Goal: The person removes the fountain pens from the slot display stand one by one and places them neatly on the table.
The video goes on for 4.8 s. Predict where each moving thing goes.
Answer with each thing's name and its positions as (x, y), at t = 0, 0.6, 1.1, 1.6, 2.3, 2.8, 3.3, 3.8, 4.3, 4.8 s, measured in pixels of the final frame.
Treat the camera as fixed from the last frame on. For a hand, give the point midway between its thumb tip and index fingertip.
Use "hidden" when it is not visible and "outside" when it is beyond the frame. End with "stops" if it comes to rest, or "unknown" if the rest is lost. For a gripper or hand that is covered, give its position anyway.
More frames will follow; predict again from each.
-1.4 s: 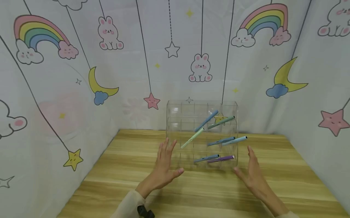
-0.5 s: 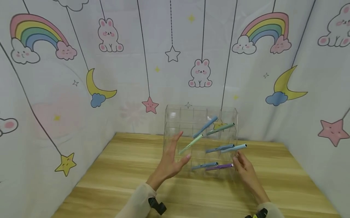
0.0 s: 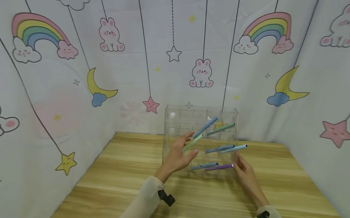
pale green fountain pen: (192, 144) (194, 142) (196, 143) (193, 134) (184, 126) (174, 132) (155, 139) (148, 140) (144, 142) (145, 148)
left hand: (193, 140) (195, 139) (196, 138) (192, 132) (182, 124) (172, 122) (155, 128) (147, 128) (144, 128) (146, 134)

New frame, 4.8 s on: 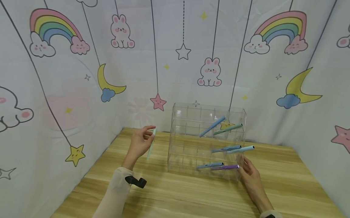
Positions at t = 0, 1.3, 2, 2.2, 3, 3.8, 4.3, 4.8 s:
pale green fountain pen: (151, 144) (149, 162) (153, 163) stops
left hand: (153, 131) (152, 150) (153, 151) (152, 151) (152, 148) (158, 131) (165, 132) (177, 138)

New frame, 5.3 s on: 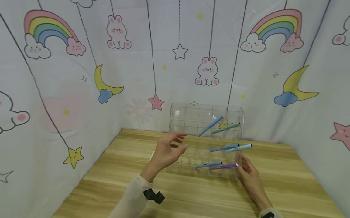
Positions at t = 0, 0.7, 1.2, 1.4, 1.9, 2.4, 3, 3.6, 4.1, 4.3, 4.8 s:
blue fountain pen: (209, 165) (209, 165) (209, 165) (209, 165) (209, 165) (213, 163) (212, 154) (209, 145) (196, 144) (193, 144) (187, 144)
left hand: (184, 141) (199, 149) (205, 149) (210, 151) (217, 159) (216, 162) (214, 153) (209, 142) (198, 133) (195, 132) (190, 130)

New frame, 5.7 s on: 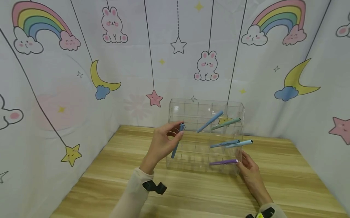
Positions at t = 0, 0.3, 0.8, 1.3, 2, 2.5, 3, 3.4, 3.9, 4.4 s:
blue fountain pen: (177, 141) (175, 140) (162, 143) (149, 139) (144, 143) (143, 146) (142, 152) (143, 156) (144, 158) (144, 160)
left hand: (181, 128) (178, 126) (165, 128) (152, 124) (147, 128) (146, 131) (146, 137) (146, 142) (146, 144) (147, 146)

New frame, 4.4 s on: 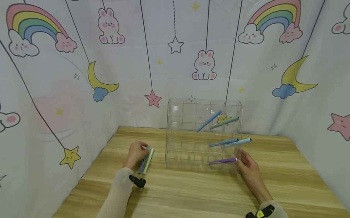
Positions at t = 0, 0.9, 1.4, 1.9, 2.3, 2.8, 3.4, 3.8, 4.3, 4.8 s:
left hand: (146, 147) (146, 147) (147, 147) (147, 147) (147, 147) (148, 137) (154, 129) (163, 127) (180, 126) (208, 141)

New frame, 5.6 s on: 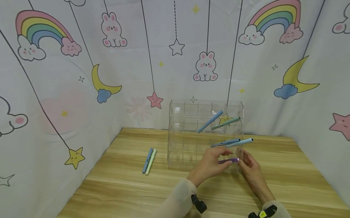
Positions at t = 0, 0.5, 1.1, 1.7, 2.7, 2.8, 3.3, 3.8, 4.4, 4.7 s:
purple fountain pen: (226, 161) (229, 161) (230, 159) (230, 154) (221, 144) (219, 145) (200, 155) (195, 153) (179, 156) (164, 149)
left hand: (228, 156) (233, 158) (231, 157) (231, 151) (219, 144) (216, 145) (201, 142) (194, 138) (178, 140) (164, 135)

